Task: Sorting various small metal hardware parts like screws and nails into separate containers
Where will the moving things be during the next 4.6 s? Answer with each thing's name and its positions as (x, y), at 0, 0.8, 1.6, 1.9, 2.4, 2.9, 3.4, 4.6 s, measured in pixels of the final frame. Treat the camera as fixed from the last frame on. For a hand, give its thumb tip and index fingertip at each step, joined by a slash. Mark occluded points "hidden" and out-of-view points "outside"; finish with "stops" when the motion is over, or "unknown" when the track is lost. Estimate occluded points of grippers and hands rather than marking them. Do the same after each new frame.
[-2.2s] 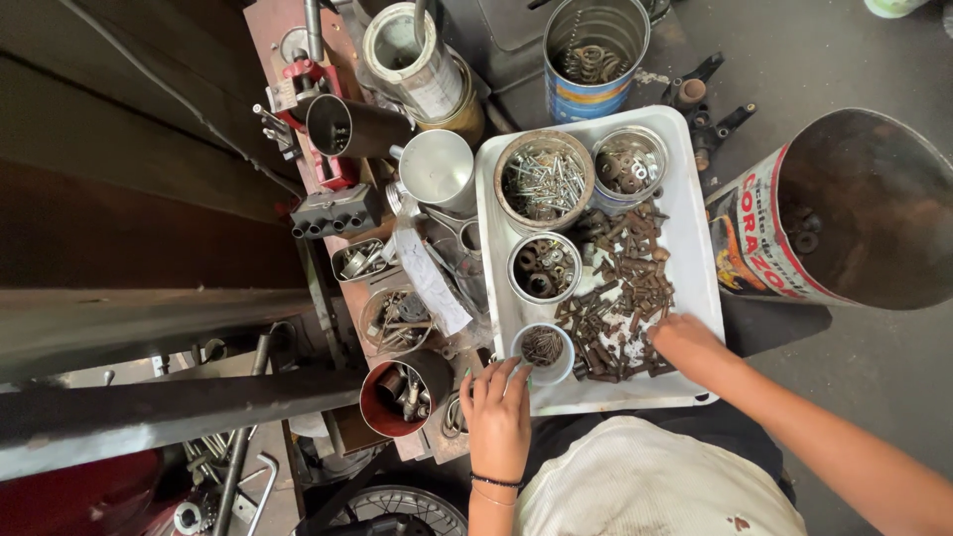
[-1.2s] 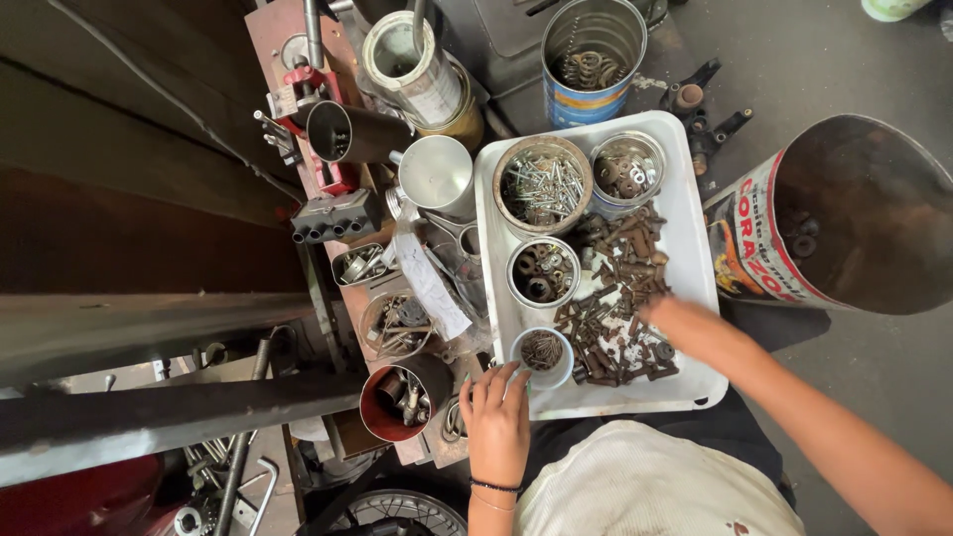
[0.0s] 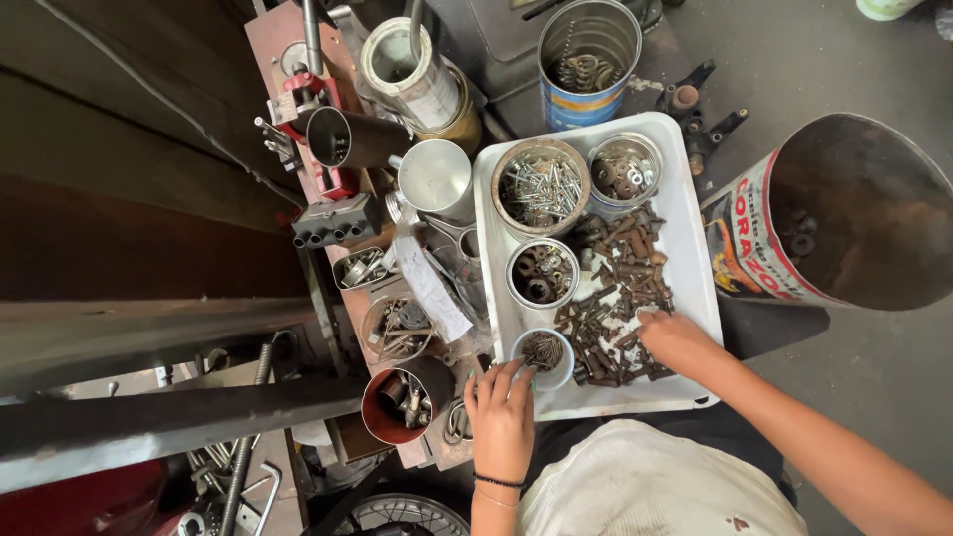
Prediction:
pile of rusty bolts and screws: (615, 298) (616, 298) (640, 286) stops
small rusty bolt: hidden hidden (616, 315) (616, 331) (614, 343) hidden hidden (622, 351)
left hand: (528, 390)/(533, 372) (524, 389)/(529, 371) (618, 327)/(616, 312) (617, 335)/(609, 329) (620, 351)/(604, 332) (616, 359)/(600, 360) (602, 347)/(590, 356) (628, 366)/(615, 365)
right hand: (664, 336)/(655, 340) (614, 288)/(604, 276) (623, 321)/(611, 303) (622, 333)/(608, 319) (621, 338)/(608, 319) (614, 352)/(600, 340) (616, 358)/(608, 331) (627, 344)/(624, 360)

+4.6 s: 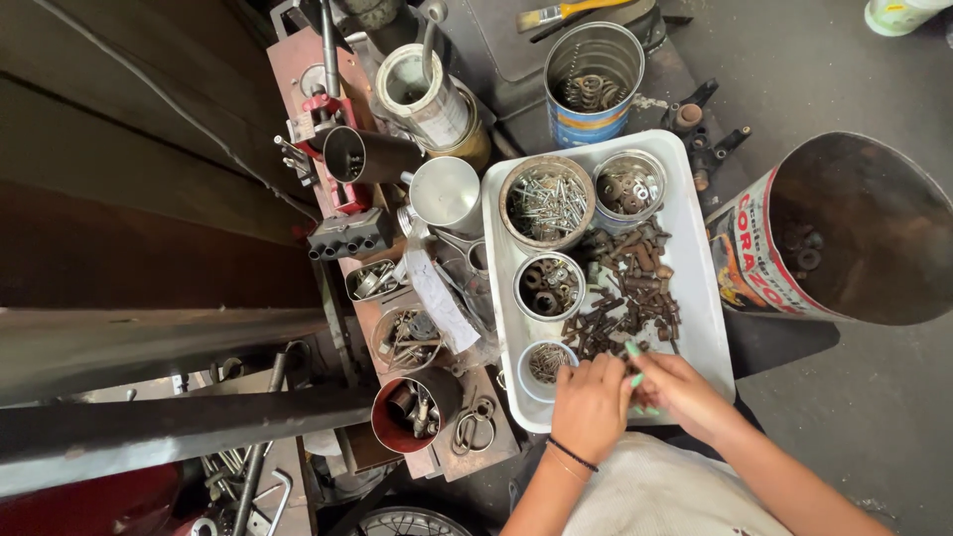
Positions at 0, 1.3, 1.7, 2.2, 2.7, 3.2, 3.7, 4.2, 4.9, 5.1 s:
pile of rusty bolts and screws: (630, 298) (630, 298) (630, 298) (630, 298) (621, 306) (616, 305) (629, 298) (644, 290) (646, 266) (637, 279)
small rusty bolt: (627, 363) hidden (600, 345) hidden hidden hidden hidden hidden hidden hidden
left hand: (633, 378)/(620, 377) (551, 358)/(558, 384) (594, 342)/(595, 361) (554, 355)/(557, 358) (521, 373)/(528, 373) (540, 378)/(542, 379) (606, 395)/(621, 375) (614, 373)/(616, 367) (626, 322)/(633, 310) (650, 369)/(668, 363)
right hand: (632, 357)/(630, 372) (651, 203)/(650, 174) (609, 359)/(590, 345) (656, 297)/(655, 271) (605, 399)/(570, 360) (637, 329)/(585, 338) (665, 390)/(630, 380) (671, 383)/(658, 389) (661, 279)/(645, 271) (677, 337)/(669, 341)

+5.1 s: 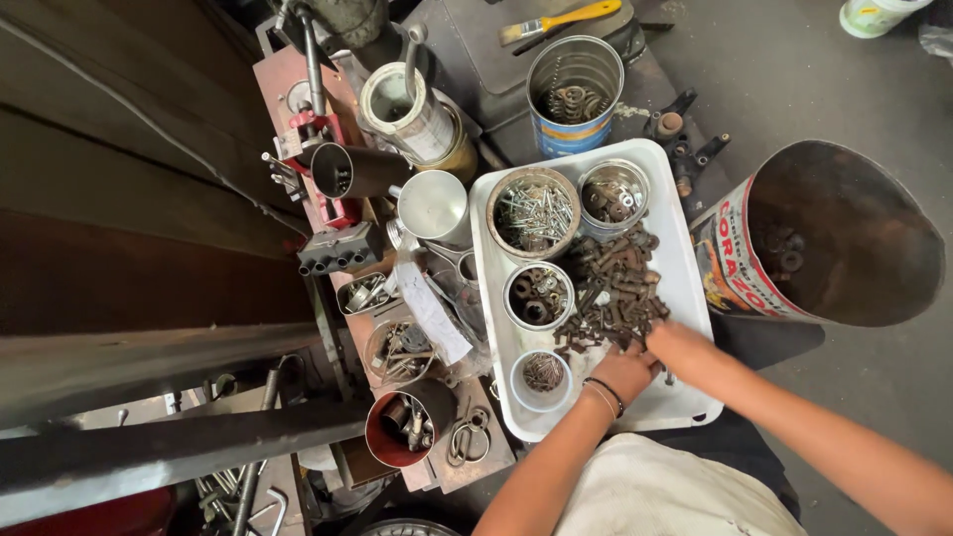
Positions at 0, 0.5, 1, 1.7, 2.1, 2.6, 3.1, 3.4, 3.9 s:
left hand: (638, 374)/(655, 367) (628, 369)/(635, 366) (605, 364)/(614, 363) (609, 358)/(612, 365) (602, 383)/(601, 388) (595, 317)/(590, 317) (589, 356)/(570, 352) (587, 352)/(577, 350) (596, 316)/(596, 315)
right hand: (662, 341)/(655, 345) (660, 369)/(652, 349) (651, 291)/(659, 256) (641, 344)/(640, 331) (613, 351)/(605, 344) (611, 356)/(626, 347) (624, 353)/(609, 350) (608, 336)/(598, 327) (629, 345)/(627, 339)

